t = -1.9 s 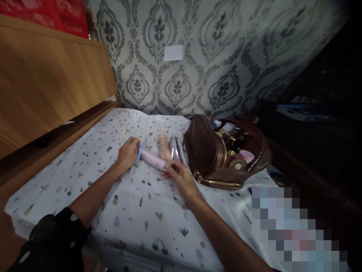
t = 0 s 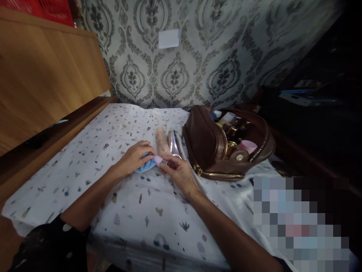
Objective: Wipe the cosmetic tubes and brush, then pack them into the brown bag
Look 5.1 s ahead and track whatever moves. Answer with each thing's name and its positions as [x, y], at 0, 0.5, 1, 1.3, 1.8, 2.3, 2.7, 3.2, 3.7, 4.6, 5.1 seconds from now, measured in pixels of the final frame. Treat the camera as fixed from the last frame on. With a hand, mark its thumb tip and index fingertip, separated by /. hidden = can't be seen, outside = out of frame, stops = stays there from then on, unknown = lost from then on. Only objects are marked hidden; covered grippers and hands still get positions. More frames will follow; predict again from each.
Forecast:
pale pink cosmetic tube: [157, 159] [156, 159] [156, 159] [159, 159] [160, 154] [159, 150] [171, 152] [164, 155] [163, 158] [166, 168] [162, 167]
small blue cloth: [147, 165] [159, 170] [147, 160] [153, 162] [146, 154] [141, 156] [153, 172] [139, 156] [141, 160] [139, 163] [146, 161]
left hand: [153, 154]/[154, 158] [162, 159]/[163, 160] [150, 149]/[153, 149] [160, 166]/[160, 155] [152, 157]/[150, 154] [150, 155]/[146, 154] [166, 165]/[161, 168] [146, 139]/[151, 137] [151, 145]/[146, 150] [151, 149]/[153, 147] [155, 140]/[155, 143]
right hand: [159, 162]/[160, 160] [162, 158]/[161, 163] [158, 164]/[162, 157] [163, 158]/[165, 159] [176, 149]/[177, 157] [174, 154]/[174, 137] [170, 157]/[163, 155] [161, 163]/[164, 164] [162, 166]/[163, 159] [164, 160]/[163, 170] [163, 156]/[160, 168]

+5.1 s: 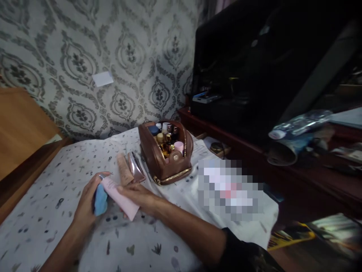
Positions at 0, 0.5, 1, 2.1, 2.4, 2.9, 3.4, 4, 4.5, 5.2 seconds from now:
pale pink cosmetic tube: [119, 197] [130, 167] [128, 168] [168, 136] [164, 135] [166, 126] [161, 135] [162, 143] [161, 144] hidden
small blue cloth: [100, 199] [131, 201] [124, 204] [155, 175] [154, 176] [155, 177] [155, 177] [155, 178] [156, 179] [153, 178]
left hand: [102, 174]/[109, 175] [130, 178]/[125, 170] [128, 178]/[121, 174] [157, 161]/[159, 153] [156, 162]/[159, 153] [156, 163]/[159, 153] [156, 164]/[158, 153] [156, 164]/[159, 153] [155, 165]/[159, 152] [152, 165]/[153, 150]
right hand: [114, 187]/[119, 199] [131, 170]/[131, 177] [126, 174]/[128, 172] [162, 130]/[163, 124] [160, 129]/[162, 125] [164, 126]/[162, 124] [158, 140]/[158, 139] [165, 149]/[166, 151] [164, 145]/[159, 146] [161, 146]/[156, 146]

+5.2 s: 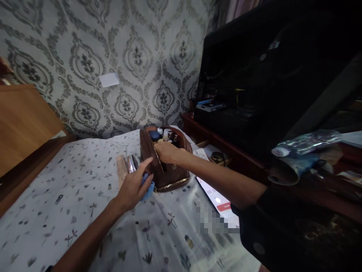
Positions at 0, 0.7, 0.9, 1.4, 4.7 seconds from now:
small blue cloth: [148, 187] [127, 167] [130, 169] [121, 169] hidden
shiny metallic cosmetic tube: [132, 164] [132, 166] [136, 167] [128, 171] hidden
left hand: [149, 173]/[150, 157] [127, 157]/[127, 153] [136, 159]/[133, 157] [126, 154]/[124, 152] unknown
right hand: [159, 153]/[155, 153] [129, 185]/[126, 186] [130, 187]/[128, 177] [129, 186]/[131, 170] [163, 221]/[159, 210]

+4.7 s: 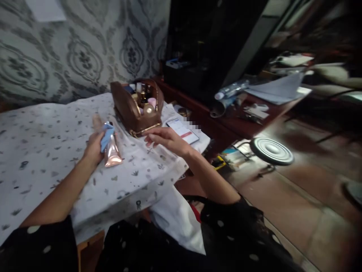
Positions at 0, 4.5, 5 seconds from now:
small blue cloth: hidden [101, 140] [97, 154]
right hand: [148, 139]/[143, 137] [99, 129]/[101, 131] [101, 129]/[104, 130]

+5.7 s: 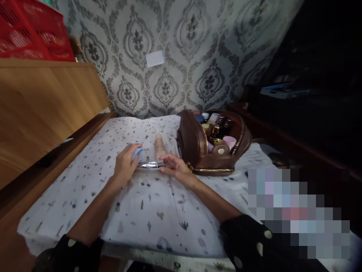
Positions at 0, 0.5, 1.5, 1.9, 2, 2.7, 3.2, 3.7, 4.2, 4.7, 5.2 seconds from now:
small blue cloth: [136, 154] [142, 158] [154, 166] [158, 165] hidden hidden hidden [144, 155] [158, 160] [145, 153] [155, 164]
shiny metallic cosmetic tube: [147, 165] [151, 166] [158, 167] [159, 168] [157, 167] [148, 167] [156, 164] [151, 161] [155, 160] [155, 158] [160, 164]
left hand: [139, 153]/[144, 148] [159, 166]/[154, 166] [155, 166]/[157, 160] [157, 166]/[158, 165] [155, 165]/[155, 165] [141, 153]/[141, 155] [155, 164]/[155, 161] [146, 155]/[146, 156] [157, 164]/[160, 155] [145, 155]/[147, 149] [155, 166]/[158, 156]
right hand: [158, 169]/[161, 160] [158, 171]/[160, 165] [156, 174]/[158, 165] [157, 175]/[157, 166] [157, 176]/[158, 167] [159, 172]/[159, 165] [157, 168]/[161, 166] [160, 163]/[161, 159] [160, 166]/[162, 159] [161, 162]/[166, 164] [162, 158]/[166, 164]

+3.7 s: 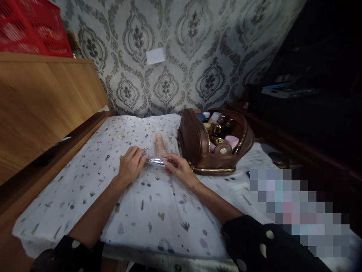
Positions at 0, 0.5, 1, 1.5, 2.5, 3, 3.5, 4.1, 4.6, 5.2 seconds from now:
small blue cloth: [144, 154] [158, 159] [145, 152] [155, 163] [144, 162] [135, 160] [132, 158] stops
shiny metallic cosmetic tube: [152, 160] [156, 159] [155, 157] [161, 163] [157, 164] [156, 165] [155, 162] [156, 163] [152, 160] [150, 160]
left hand: [146, 155]/[146, 155] [157, 163]/[160, 154] [145, 154]/[147, 148] [156, 165]/[158, 155] [153, 155]/[152, 153] [141, 150]/[145, 145] [139, 149]/[141, 145] [138, 146]/[140, 146] stops
right hand: [161, 163]/[162, 158] [161, 166]/[163, 158] [162, 161]/[167, 163] [163, 158]/[167, 163] [156, 172]/[162, 174] [156, 177]/[163, 171] [158, 169]/[163, 168] [159, 168]/[158, 158] [159, 176]/[159, 166] [159, 169]/[154, 167]

